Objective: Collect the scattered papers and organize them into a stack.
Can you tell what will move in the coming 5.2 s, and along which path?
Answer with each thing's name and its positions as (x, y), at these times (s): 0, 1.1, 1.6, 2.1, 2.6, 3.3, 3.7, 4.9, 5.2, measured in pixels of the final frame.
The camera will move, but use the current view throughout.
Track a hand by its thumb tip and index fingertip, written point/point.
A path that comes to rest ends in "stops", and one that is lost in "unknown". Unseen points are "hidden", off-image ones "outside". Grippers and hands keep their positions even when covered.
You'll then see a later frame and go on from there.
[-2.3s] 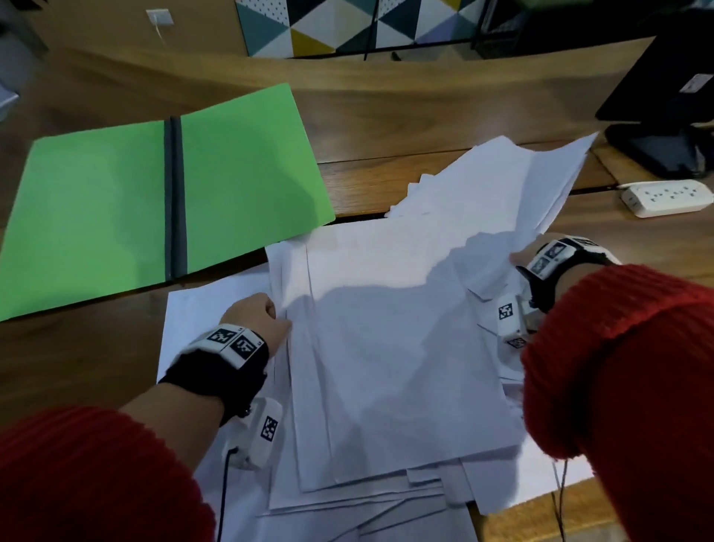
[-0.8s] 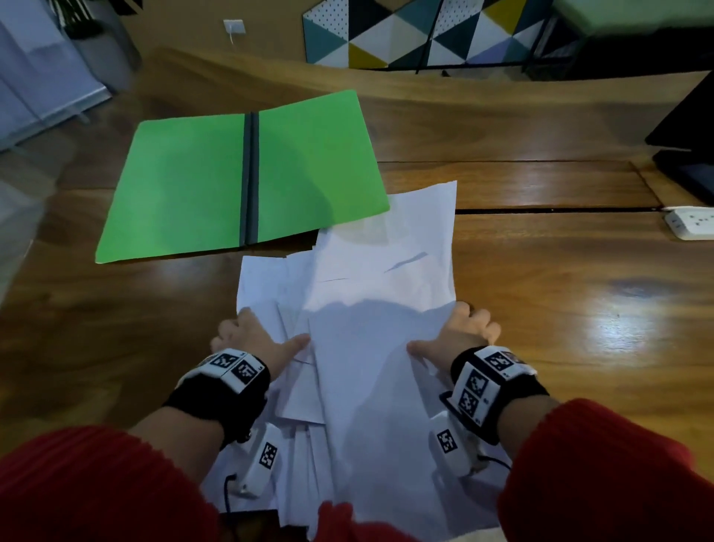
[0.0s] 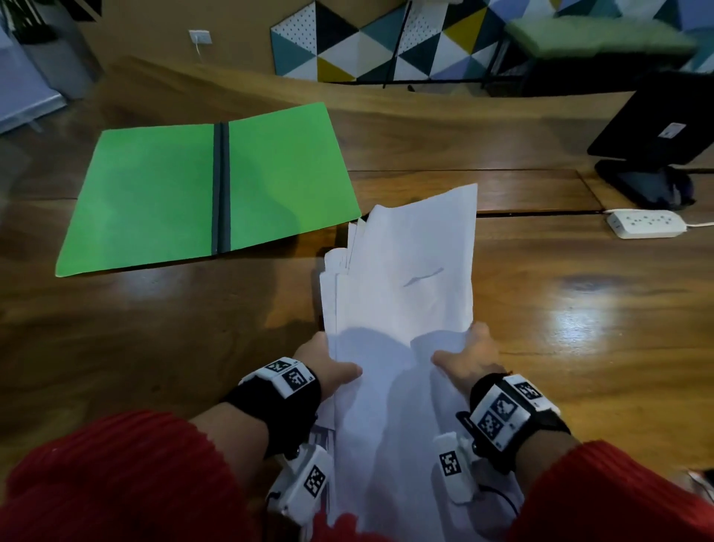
stack of white papers: (396, 358) (450, 140) (442, 156) (417, 200) (386, 236) (369, 267) (361, 258) (291, 264) (299, 262)
left hand: (361, 367)/(339, 344) (325, 242)/(316, 229) (320, 241)/(290, 225) (321, 247)/(301, 223) (304, 252)/(284, 251) (301, 272)/(274, 238) (294, 284)/(285, 240) (103, 104)/(172, 146) (234, 293)/(222, 213)
right hand: (435, 354)/(461, 339) (506, 224)/(560, 165) (531, 240)/(528, 183) (532, 224)/(552, 154) (514, 220)/(513, 162) (604, 135)/(562, 167) (500, 230)/(503, 150) (459, 212)/(543, 100) (409, 254)/(459, 152)

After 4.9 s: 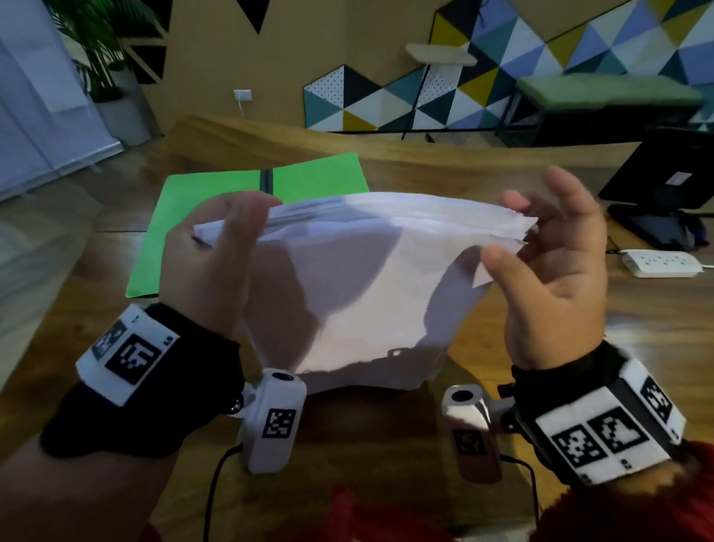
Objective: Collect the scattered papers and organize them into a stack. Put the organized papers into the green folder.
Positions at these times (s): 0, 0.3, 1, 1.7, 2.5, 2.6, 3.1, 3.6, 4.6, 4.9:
stack of white papers: (363, 285) (364, 284) (380, 271) (378, 283) (381, 298) (388, 311) (423, 266) (387, 268) (375, 316) (374, 318)
left hand: (266, 182)/(283, 202) (323, 304)/(308, 247) (326, 256)/(295, 245) (270, 218)/(293, 216) (343, 245)/(330, 257) (380, 251)/(378, 226) (272, 304)/(242, 299) (274, 294)/(272, 287) (256, 269)/(265, 284) (252, 266)/(264, 289)
right hand: (485, 250)/(543, 175) (448, 280)/(482, 205) (465, 249)/(471, 204) (495, 238)/(501, 204) (451, 219)/(477, 146) (417, 221)/(412, 154) (540, 194)/(553, 168) (484, 271)/(503, 258) (513, 255)/(524, 289) (509, 261)/(523, 284)

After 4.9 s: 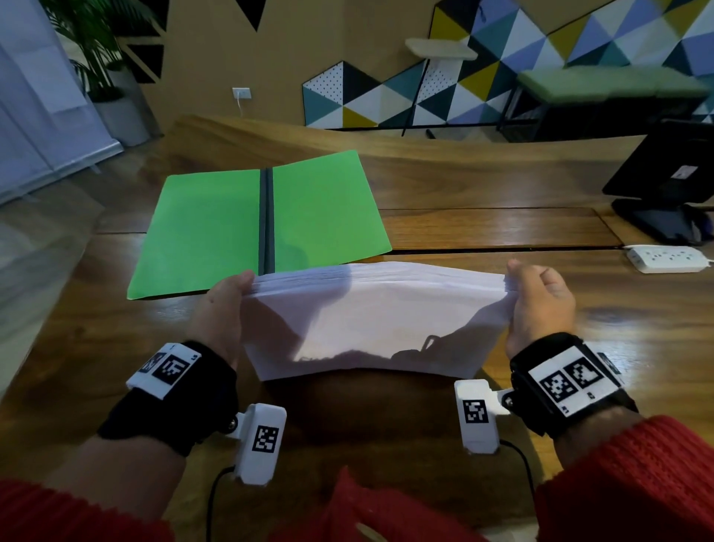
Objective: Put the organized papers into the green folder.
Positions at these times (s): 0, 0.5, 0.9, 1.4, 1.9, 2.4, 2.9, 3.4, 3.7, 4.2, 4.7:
stack of white papers: (377, 318) (375, 318) (382, 307) (395, 268) (384, 286) (372, 289) (375, 290) (388, 306) (443, 264) (397, 246) (383, 299)
left hand: (252, 268)/(265, 290) (303, 301)/(297, 301) (330, 291)/(320, 288) (322, 237)/(326, 214) (312, 233)/(303, 223) (267, 207)/(281, 218) (274, 183)/(280, 214) (370, 256)/(358, 249) (292, 308)/(287, 307) (265, 258)/(272, 259) (263, 290)/(261, 275)
right hand: (513, 260)/(528, 283) (466, 266)/(479, 249) (428, 269)/(443, 274) (484, 256)/(486, 217) (497, 235)/(518, 225) (478, 217)/(496, 212) (519, 220)/(504, 226) (389, 240)/(382, 240) (555, 180)/(549, 181) (512, 277)/(524, 261) (506, 285)/(514, 280)

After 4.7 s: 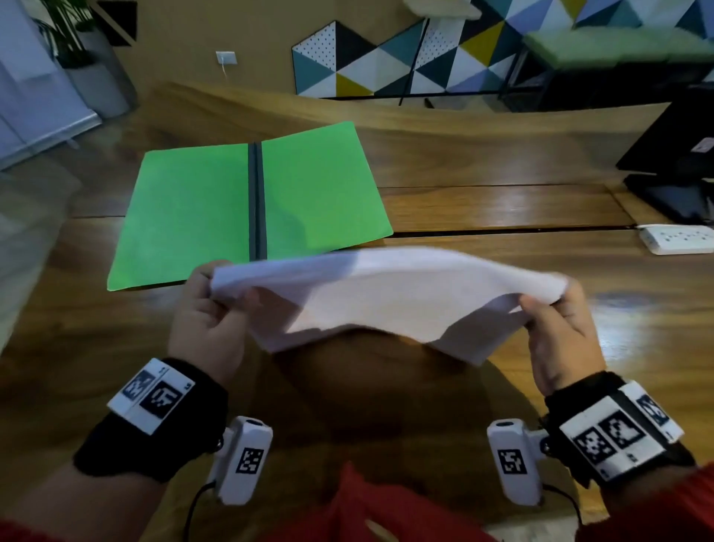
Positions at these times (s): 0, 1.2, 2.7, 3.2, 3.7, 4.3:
stack of white papers: (388, 296) (379, 291) (389, 291) (389, 293) (398, 290) (409, 248)
left hand: (253, 287)/(250, 270) (250, 270)/(253, 258) (291, 275)/(265, 257) (302, 279)/(272, 268) (333, 264)/(328, 247) (310, 197)/(312, 203)
right hand: (527, 280)/(535, 274) (521, 263)/(533, 266) (535, 273)/(552, 263) (546, 247)/(553, 260) (443, 270)/(455, 281) (488, 243)/(485, 240)

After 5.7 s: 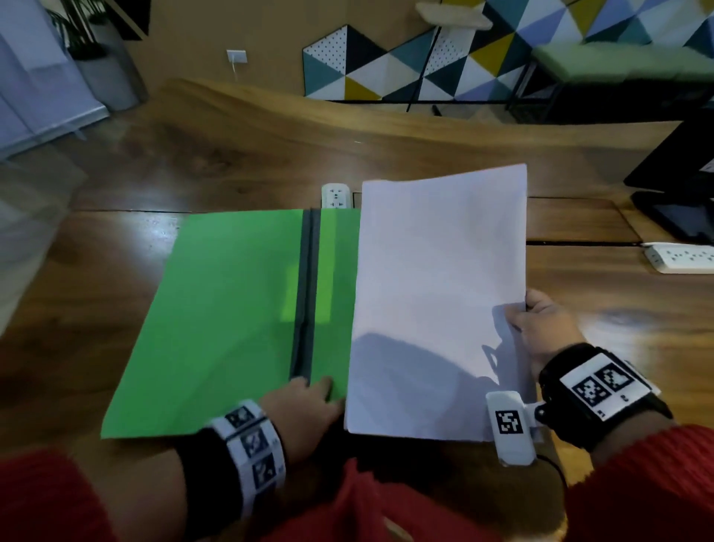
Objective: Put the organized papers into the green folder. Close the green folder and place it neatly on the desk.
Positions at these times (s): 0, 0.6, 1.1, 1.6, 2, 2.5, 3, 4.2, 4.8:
stack of white papers: (438, 304) (420, 374) (402, 381) (397, 378) (398, 379) (399, 383) (399, 383) hidden hidden
green folder: (305, 313) (324, 385) (320, 377) (320, 377) (320, 377) (317, 379) (318, 391) (411, 399) (410, 390)
left hand: (304, 453)/(324, 422) (326, 424)/(326, 402) (330, 402)/(323, 409) (327, 405)/(320, 404) (330, 405)/(317, 404) (193, 406)/(126, 390) (122, 362)/(122, 360) (350, 428)/(318, 398) (360, 433)/(316, 391)
right hand: (506, 316)/(497, 311) (483, 383)/(485, 385) (472, 377)/(470, 381) (463, 375)/(463, 367) (462, 379)/(471, 360) (411, 442)/(409, 383) (405, 459)/(409, 388) (476, 405)/(498, 367) (461, 438)/(501, 433)

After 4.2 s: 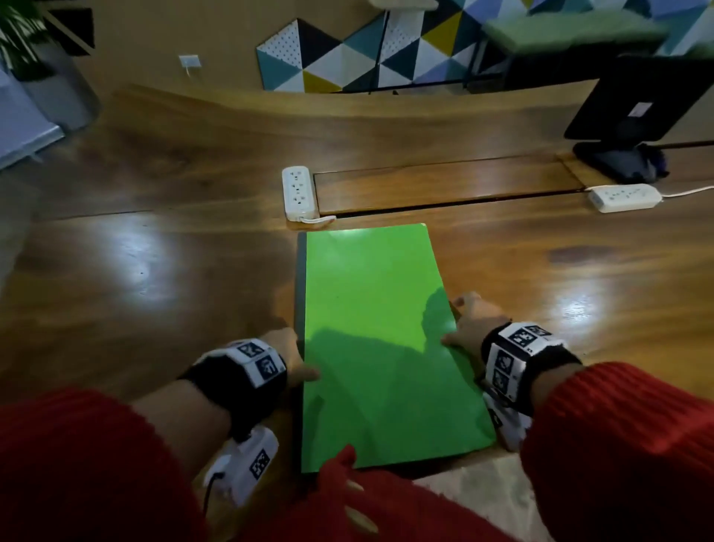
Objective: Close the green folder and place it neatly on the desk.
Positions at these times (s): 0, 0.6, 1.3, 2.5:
green folder: (379, 344) (380, 339) (415, 271) (409, 210)
left hand: (325, 374)/(294, 356) (336, 380)/(293, 353) (361, 294)/(340, 278) (366, 231)/(360, 233)
right hand: (438, 342)/(457, 308) (430, 374)/(467, 366) (486, 300)/(495, 289) (460, 219)/(465, 215)

